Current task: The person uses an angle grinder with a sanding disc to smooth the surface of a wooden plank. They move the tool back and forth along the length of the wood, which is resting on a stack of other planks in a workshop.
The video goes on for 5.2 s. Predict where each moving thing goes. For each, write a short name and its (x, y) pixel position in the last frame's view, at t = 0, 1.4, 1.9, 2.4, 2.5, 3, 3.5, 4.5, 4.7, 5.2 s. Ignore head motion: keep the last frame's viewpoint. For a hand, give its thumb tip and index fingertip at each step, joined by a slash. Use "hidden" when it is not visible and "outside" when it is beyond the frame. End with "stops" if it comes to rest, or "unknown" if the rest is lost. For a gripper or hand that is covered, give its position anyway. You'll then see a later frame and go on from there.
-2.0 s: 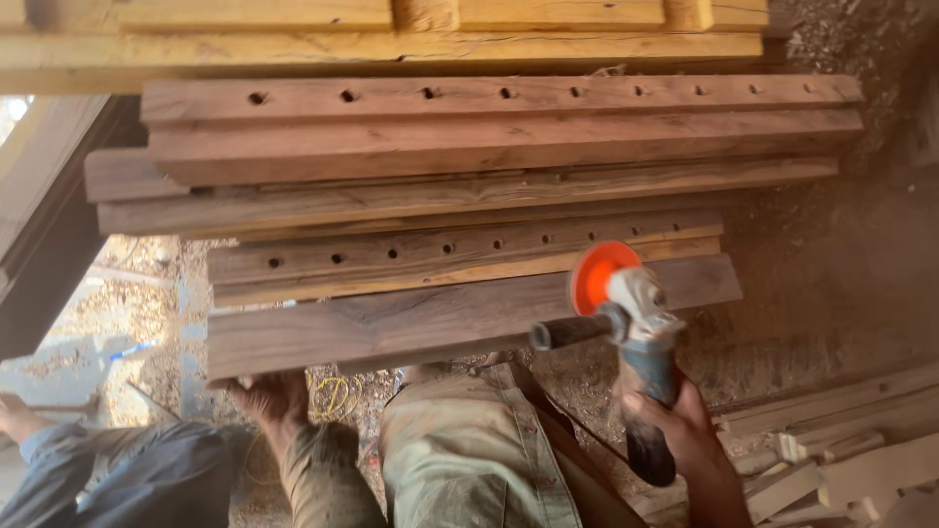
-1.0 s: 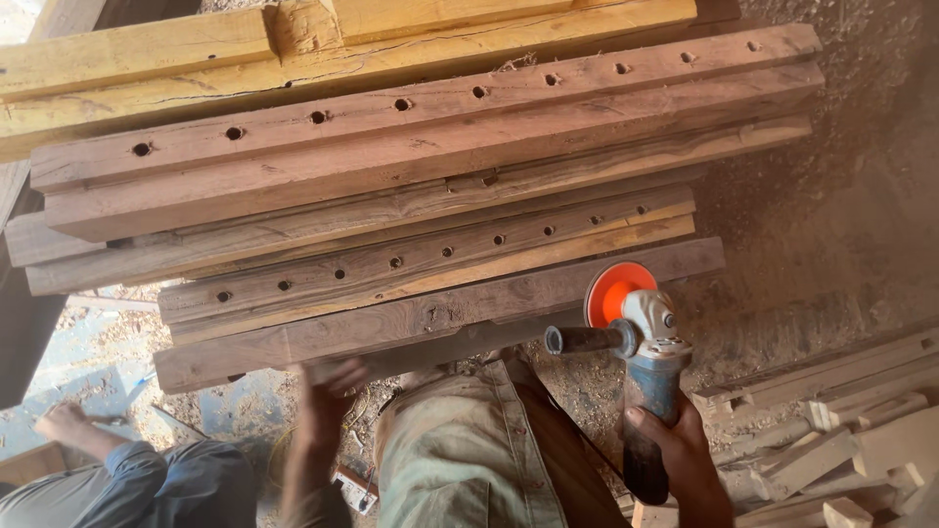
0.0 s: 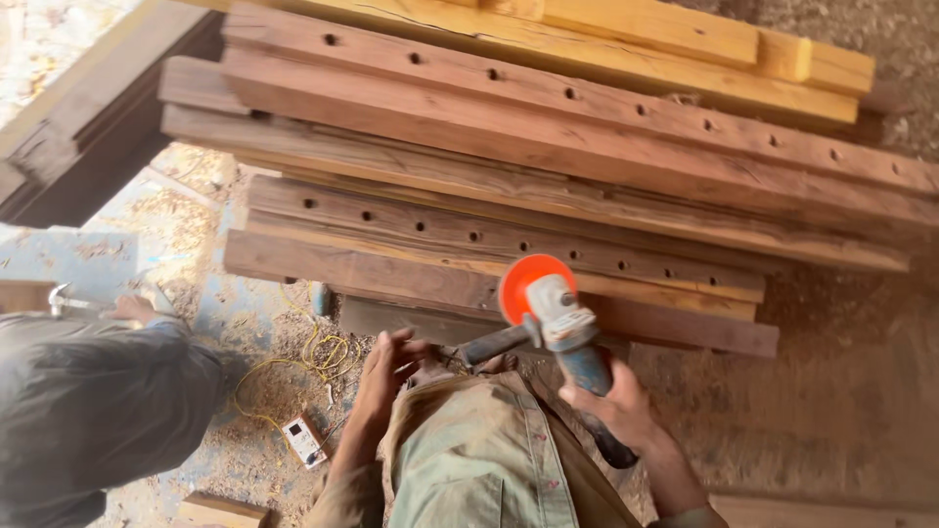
angle grinder with orange disc: (566, 334) (279, 300) (383, 301) (478, 320) (507, 324) (556, 345) (360, 300) (386, 287) (411, 290) (546, 324)
left hand: (384, 334)/(411, 333) (249, 341)/(233, 357) (345, 332)/(321, 339) (436, 338)/(408, 341) (464, 345)/(436, 344) (512, 357)/(482, 344) (331, 333)/(301, 348) (352, 318)/(324, 327) (381, 321)/(350, 330) (510, 346)/(479, 347)
right hand: (563, 395)/(570, 377) (276, 320)/(319, 312) (389, 323)/(418, 319) (495, 350)/(514, 356) (525, 360)/(537, 370) (568, 379)/(560, 384) (370, 324)/(396, 313) (401, 316)/(428, 303) (434, 320)/(455, 305) (576, 359)/(576, 341)

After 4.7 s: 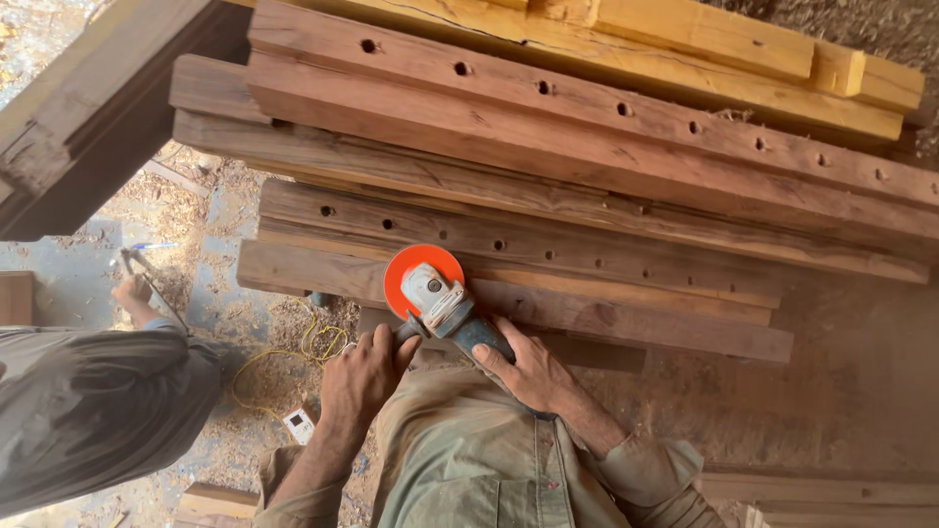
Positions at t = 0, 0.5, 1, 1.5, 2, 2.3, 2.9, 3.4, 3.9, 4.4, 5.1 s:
angle grinder with orange disc: (448, 312) (584, 344) (724, 390) (825, 419) (675, 364) (506, 335) (273, 305) (371, 329) (459, 332) (596, 352) (752, 423)
left hand: (416, 345)/(383, 353) (548, 367)/(515, 366) (688, 395)/(649, 379) (798, 408)/(772, 368) (638, 371)/(605, 356) (482, 364)/(443, 370) (251, 345)/(222, 368) (346, 360)/(318, 376) (432, 363)/(400, 372) (561, 371)/(529, 370) (720, 421)/(678, 399)
right hand: (479, 351)/(491, 325) (622, 387)/(612, 360) (750, 436)/(714, 424) (832, 459)/(804, 438) (698, 407)/(685, 379) (546, 374)/(543, 340) (297, 337)/(332, 297) (403, 363)/(427, 324) (493, 370)/(497, 341) (627, 396)/(618, 365) (770, 471)/(733, 447)

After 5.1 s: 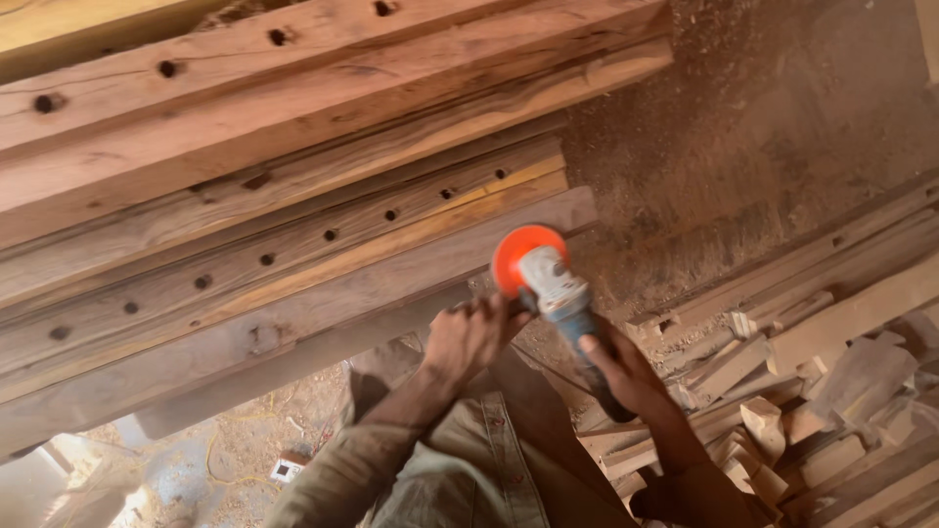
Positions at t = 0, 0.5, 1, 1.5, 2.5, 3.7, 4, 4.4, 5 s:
angle grinder with orange disc: (562, 298) (610, 263) (537, 263) (202, 379) (171, 406) (382, 331) (425, 315) (538, 278) (660, 312)
left hand: (522, 318)/(485, 315) (583, 264)/(543, 243) (498, 282)/(464, 279) (199, 421)/(189, 446) (169, 450)/(154, 470) (355, 372)/(329, 384) (390, 354)/(363, 357) (499, 290)/(463, 287) (590, 304)/(641, 290)
right hand: (589, 337)/(570, 324) (627, 303)/(608, 304) (563, 300)/(553, 284) (219, 407)/(255, 355) (173, 441)/(216, 386) (412, 364)/(425, 328) (456, 349)/(463, 317) (563, 316)/(549, 303) (629, 360)/(636, 341)

